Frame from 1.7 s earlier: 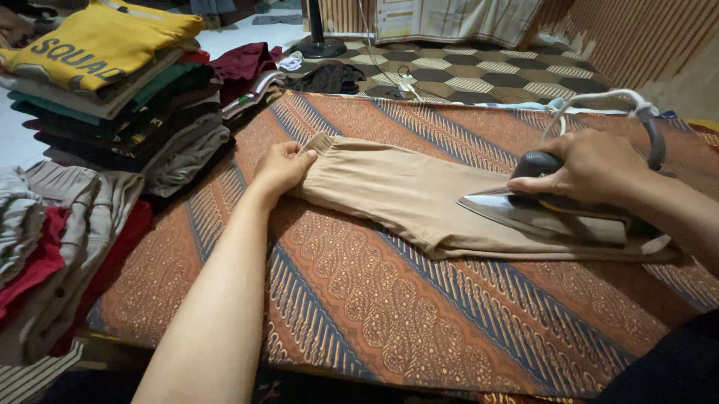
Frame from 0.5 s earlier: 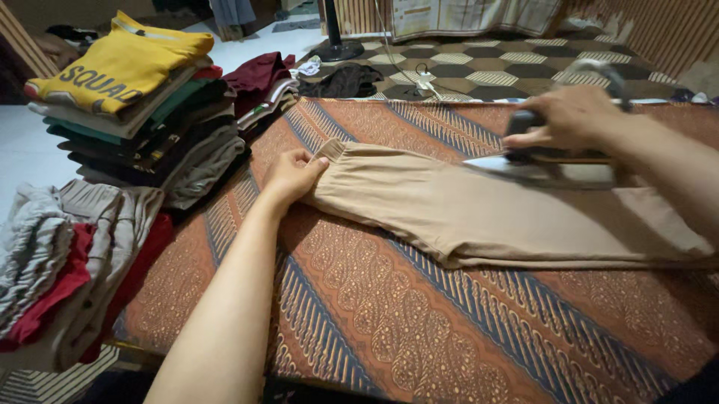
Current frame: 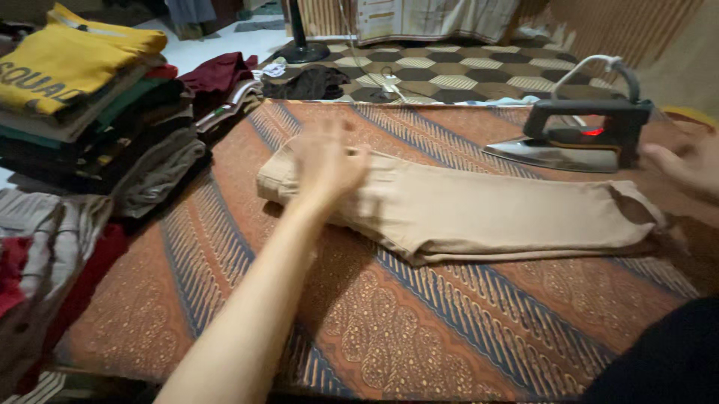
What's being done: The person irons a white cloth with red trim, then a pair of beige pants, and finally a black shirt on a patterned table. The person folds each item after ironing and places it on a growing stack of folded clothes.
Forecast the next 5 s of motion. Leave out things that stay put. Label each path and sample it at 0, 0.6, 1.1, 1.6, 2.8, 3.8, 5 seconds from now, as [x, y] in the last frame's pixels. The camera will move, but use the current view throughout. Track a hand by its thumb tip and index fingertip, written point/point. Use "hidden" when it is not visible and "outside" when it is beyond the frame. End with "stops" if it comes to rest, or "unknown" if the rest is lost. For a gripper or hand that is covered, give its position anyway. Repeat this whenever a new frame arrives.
dark gray clothes iron: [579, 140] [579, 140] [579, 140] [579, 140] [520, 166] [568, 195] [621, 142]
beige pants: [449, 210] [445, 207] [461, 207] [449, 208] [407, 202] [416, 203] [413, 186]
left hand: [365, 149]/[344, 130] [512, 230]/[496, 191] [539, 230]/[518, 182] [523, 236]/[509, 235] [422, 214]/[413, 214] [446, 228]/[430, 188] [448, 218]/[433, 238]
right hand: [645, 147]/[647, 167] [662, 209]/[690, 262] [694, 190]/[684, 202] [570, 126]/[587, 133] [474, 150]/[482, 122] [530, 166]/[550, 150] [416, 103]/[414, 110]

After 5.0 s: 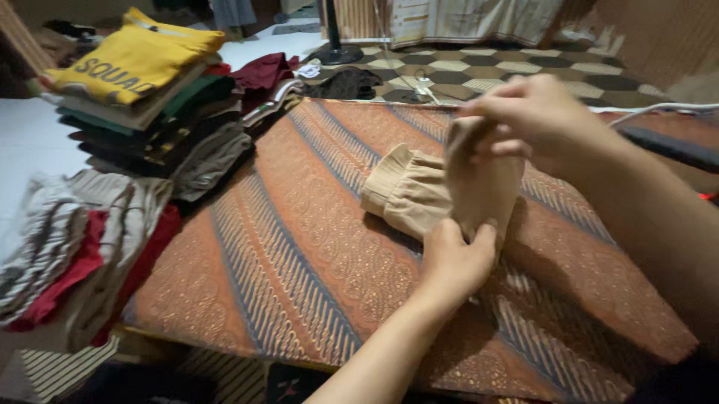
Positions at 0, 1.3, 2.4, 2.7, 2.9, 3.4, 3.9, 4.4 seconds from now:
dark gray clothes iron: [685, 157] [685, 157] [476, 235] [514, 205] [474, 180] [559, 208] [653, 210] [657, 197]
beige pants: [461, 191] [437, 203] [417, 186] [433, 206] [435, 205] [437, 199] [441, 152] [458, 215]
left hand: [492, 224]/[474, 243] [481, 264]/[419, 168] [330, 158]/[334, 151] [376, 189]/[377, 180] [372, 190]/[373, 181] [397, 176]/[387, 184] [425, 130]/[423, 120] [456, 260]/[447, 214]
right hand: [469, 110]/[465, 117] [482, 169]/[495, 139] [437, 201]/[463, 187] [479, 163]/[504, 161] [430, 147]/[482, 137] [511, 164]/[566, 165] [590, 173]/[656, 174] [598, 154]/[637, 153]

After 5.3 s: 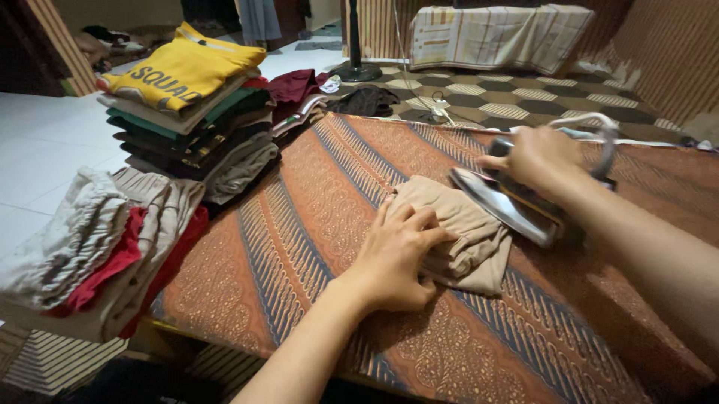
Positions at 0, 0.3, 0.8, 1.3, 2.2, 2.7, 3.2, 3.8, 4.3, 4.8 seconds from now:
dark gray clothes iron: [522, 202] [624, 218] [708, 144] [706, 150] stops
beige pants: [452, 233] [457, 232] [460, 232] [458, 234] [389, 220] [35, 165] [12, 243] [131, 208] stops
black buttoned garment: outside outside outside outside outside outside outside outside [682, 363] outside
left hand: [430, 285]/[451, 239] [418, 280]/[452, 234] [422, 278]/[453, 233] [404, 253]/[442, 217] [331, 227]/[362, 196] outside outside [268, 181]/[257, 161] [627, 323]/[566, 290] [708, 386]/[686, 351]
right hand: [477, 166]/[524, 162] [570, 187]/[623, 185] [640, 179]/[660, 185] [667, 174]/[690, 199] [437, 190]/[434, 187] [183, 125]/[193, 108] [100, 195]/[134, 165] [384, 181]/[387, 178] [685, 323]/[663, 271] outside

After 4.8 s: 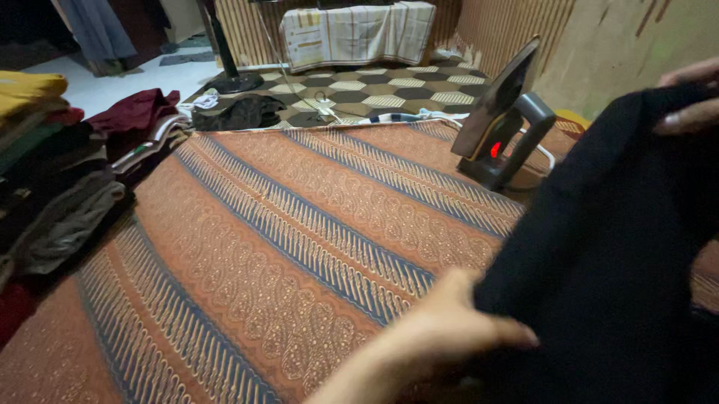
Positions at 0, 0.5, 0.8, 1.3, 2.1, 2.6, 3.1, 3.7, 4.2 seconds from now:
black buttoned garment: [612, 258] [452, 311] [452, 305] [435, 311] [320, 216] [322, 207] [336, 220] [351, 229] [374, 226]
left hand: [538, 336]/[525, 304] [361, 216]/[353, 198] [362, 250]/[350, 221] [359, 277]/[303, 239] [265, 224]/[217, 223] [276, 217]/[259, 216] [270, 220]/[266, 242] [283, 258]/[271, 268] [334, 173]/[341, 175]
right hand: [662, 130]/[645, 116] [444, 170]/[445, 144] [396, 273]/[397, 221] [562, 225]/[604, 208] [420, 170]/[431, 149] [425, 193]/[426, 188] [458, 172]/[462, 159] [478, 229]/[474, 222] [438, 179]/[442, 170]

